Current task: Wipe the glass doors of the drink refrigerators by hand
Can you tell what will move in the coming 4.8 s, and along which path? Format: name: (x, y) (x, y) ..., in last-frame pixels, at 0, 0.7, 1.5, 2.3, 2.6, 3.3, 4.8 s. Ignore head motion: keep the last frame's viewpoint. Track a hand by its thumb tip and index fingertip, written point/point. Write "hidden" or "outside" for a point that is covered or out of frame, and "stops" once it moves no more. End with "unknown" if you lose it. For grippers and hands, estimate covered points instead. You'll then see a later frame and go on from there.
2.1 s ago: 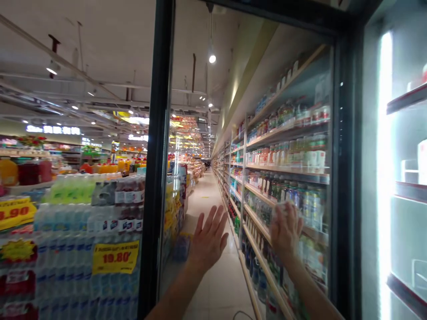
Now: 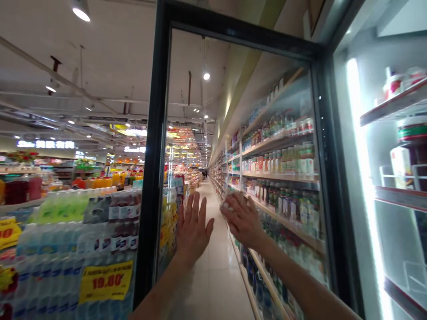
small crumpled whitish cloth: (231, 203) (288, 182) (263, 179) (226, 190) (286, 164) (224, 166) (235, 215)
left hand: (210, 217)/(206, 198) (210, 217)/(206, 197) (209, 217)/(207, 199) (209, 219)/(207, 200) (209, 219)/(207, 200) (208, 219)/(208, 201) (237, 210)/(243, 199)
right hand: (235, 213)/(226, 203) (275, 187)/(280, 174) (254, 188)/(252, 175) (230, 196)/(221, 186) (278, 167)/(282, 156) (228, 175)/(220, 164) (259, 192)/(258, 177)

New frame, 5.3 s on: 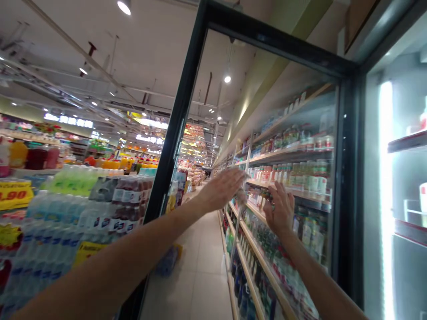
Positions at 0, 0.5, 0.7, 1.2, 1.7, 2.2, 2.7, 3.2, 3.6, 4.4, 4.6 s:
small crumpled whitish cloth: (240, 190) (226, 151) (243, 212) (238, 205) (247, 216) (245, 200) (224, 152) (229, 198) (233, 221) (257, 201) (223, 147)
left hand: (237, 190)/(245, 177) (230, 163)/(236, 153) (243, 213)/(251, 199) (238, 202)/(250, 192) (246, 219)/(256, 206) (240, 202)/(253, 200) (227, 173)/(235, 161) (221, 204)/(236, 198) (225, 220)/(240, 218) (249, 199)/(262, 197) (229, 168)/(238, 158)
right hand: (267, 201)/(268, 186) (268, 201)/(268, 187) (268, 200)/(268, 186) (268, 201)/(269, 187) (267, 200)/(268, 186) (271, 200)/(271, 186) (277, 199)/(275, 187) (275, 199)/(274, 187) (275, 199)/(274, 187) (283, 201)/(284, 186) (281, 200)/(282, 186)

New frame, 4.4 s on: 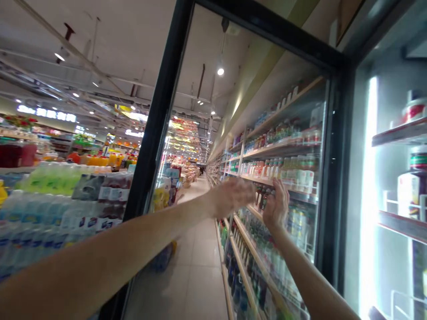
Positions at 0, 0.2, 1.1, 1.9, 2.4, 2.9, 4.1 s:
small crumpled whitish cloth: (246, 197) (211, 142) (225, 206) (234, 223) (235, 185) (226, 151) (251, 177)
left hand: (238, 196)/(251, 193) (217, 164)/(227, 154) (219, 209)/(234, 201) (228, 216)/(242, 215) (226, 191)/(240, 186) (229, 176)/(239, 164) (226, 194)/(225, 166)
right hand: (271, 197)/(273, 181) (270, 196)/(271, 182) (268, 196)/(266, 184) (268, 195)/(264, 186) (268, 195)/(264, 186) (268, 195)/(264, 186) (249, 190)/(247, 175)

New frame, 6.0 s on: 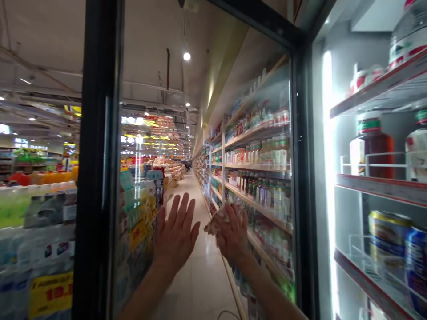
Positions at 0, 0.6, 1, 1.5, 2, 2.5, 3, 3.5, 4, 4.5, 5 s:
small crumpled whitish cloth: (219, 221) (247, 216) (241, 230) (259, 207) (275, 198) (276, 194) (269, 188) (245, 184) (249, 174) (233, 170) (209, 167)
left hand: (199, 221)/(194, 200) (197, 223)/(194, 202) (193, 229)/(192, 208) (191, 234)/(190, 214) (190, 234)/(189, 214) (190, 235)/(190, 214) (190, 234)/(190, 215) (190, 234)/(190, 214) (190, 237)/(191, 216) (186, 194)/(183, 171) (183, 194)/(181, 173)
right hand: (231, 225)/(225, 211) (242, 224)/(237, 213) (236, 240)/(229, 230) (250, 213)/(249, 199) (263, 204)/(267, 189) (268, 199)/(273, 187) (261, 195)/(265, 182) (240, 195)/(240, 180) (242, 183)/(243, 169) (234, 179)/(230, 166) (214, 175)/(206, 162)

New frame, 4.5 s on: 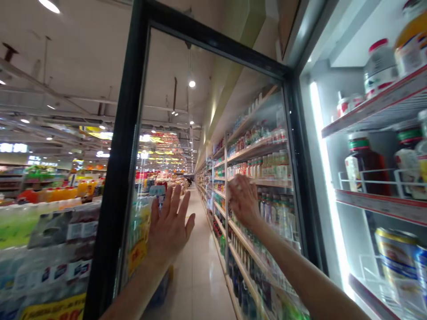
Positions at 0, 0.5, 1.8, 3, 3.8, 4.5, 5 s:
small crumpled whitish cloth: (238, 187) (214, 185) (207, 153) (269, 208) (269, 233) (250, 262) (281, 245)
left hand: (194, 211)/(192, 189) (191, 212)/(190, 191) (174, 195)/(168, 173) (182, 248)/(180, 228) unknown
right hand: (239, 196)/(234, 183) (220, 193)/(212, 180) (209, 166)/(203, 151) (260, 217)/(267, 203) (259, 238)/(265, 222) (244, 274)/(240, 256) (268, 249)/(275, 232)

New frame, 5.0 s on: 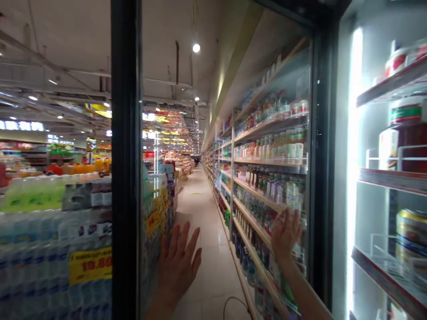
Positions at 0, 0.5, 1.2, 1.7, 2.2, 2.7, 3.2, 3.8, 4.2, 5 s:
small crumpled whitish cloth: (287, 220) (288, 209) (222, 225) (217, 220) (188, 196) (208, 242) (200, 211) (219, 208) (231, 196) (238, 197)
left hand: (193, 249)/(197, 233) (194, 249)/(198, 232) (199, 251)/(199, 232) (224, 260)/(223, 234) (197, 213)/(198, 197) (207, 236)/(217, 224) (195, 212)/(206, 198) (217, 216)/(228, 204) (232, 199)/(240, 187) (236, 190)/(244, 180)
right hand: (274, 223)/(282, 208) (279, 210)/(287, 199) (225, 227)/(216, 216) (217, 247)/(209, 231) (253, 217)/(255, 203) (253, 217)/(255, 205) (253, 217)/(254, 204) (254, 216)/(254, 203) stops

